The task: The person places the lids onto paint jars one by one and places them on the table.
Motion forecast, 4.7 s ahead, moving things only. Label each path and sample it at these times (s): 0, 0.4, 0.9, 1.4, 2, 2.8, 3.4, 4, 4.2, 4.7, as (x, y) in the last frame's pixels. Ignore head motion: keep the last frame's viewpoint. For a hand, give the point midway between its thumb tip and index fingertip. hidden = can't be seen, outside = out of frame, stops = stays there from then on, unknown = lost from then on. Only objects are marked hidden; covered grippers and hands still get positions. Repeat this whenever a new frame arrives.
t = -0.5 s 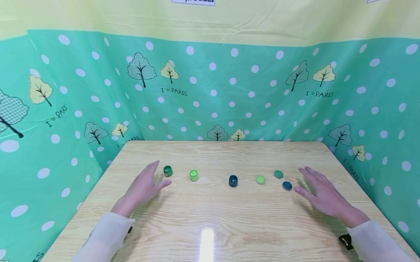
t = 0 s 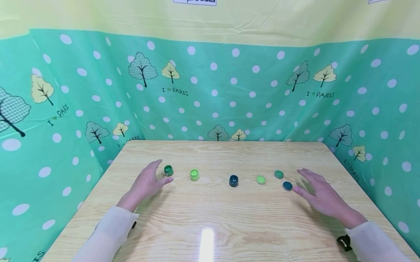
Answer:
green paint jar: (169, 170) (169, 170) (169, 170) (168, 170) (168, 170) (169, 171) (172, 173) (180, 176) (183, 177) (188, 182)
left hand: (163, 170) (164, 168) (166, 169) (168, 169) (167, 171) (169, 174) (172, 175) (180, 180) (182, 182) (188, 187)

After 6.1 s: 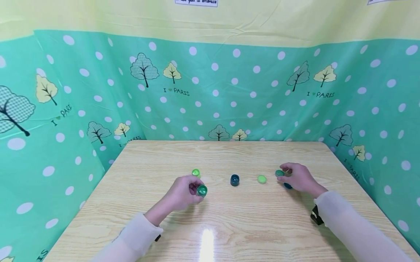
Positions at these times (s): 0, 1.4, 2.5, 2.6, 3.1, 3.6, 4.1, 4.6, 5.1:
green paint jar: (201, 191) (209, 197) (212, 200) (211, 200) (212, 202) (214, 204) (217, 205) stops
green jar lid: (280, 173) (278, 171) (269, 178) (267, 179) (260, 185) (252, 190) (245, 196) (239, 198) (235, 200)
left hand: (200, 196) (208, 202) (210, 205) (210, 206) (211, 207) (213, 209) (215, 210) stops
right hand: (278, 173) (276, 171) (266, 180) (265, 182) (257, 187) (249, 192) (242, 199) (235, 202) (232, 203)

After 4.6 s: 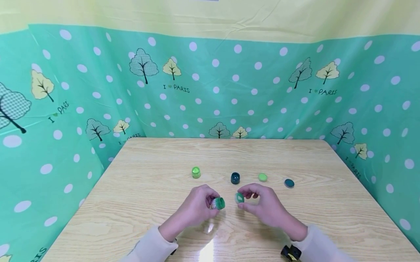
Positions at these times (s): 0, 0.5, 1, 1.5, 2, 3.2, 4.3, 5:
green jar lid: (240, 197) (236, 199) (232, 200) (229, 201) stops
right hand: (236, 201) (233, 202) (229, 204) (226, 204) (225, 205) stops

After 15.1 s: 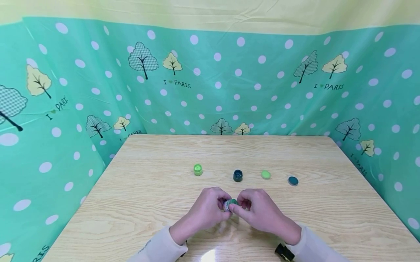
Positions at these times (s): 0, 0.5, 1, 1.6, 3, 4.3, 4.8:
green paint jar: (226, 206) (226, 206) (224, 203) (217, 198) (193, 181) (177, 171) (173, 173)
green jar lid: (233, 202) (232, 202) (229, 201) (221, 195) (195, 178) (179, 169) (173, 171)
left hand: (229, 211) (229, 211) (226, 208) (218, 202) (193, 183) (176, 174) (170, 175)
right hand: (232, 211) (232, 211) (233, 204) (236, 200) (252, 193) (256, 195) (257, 195)

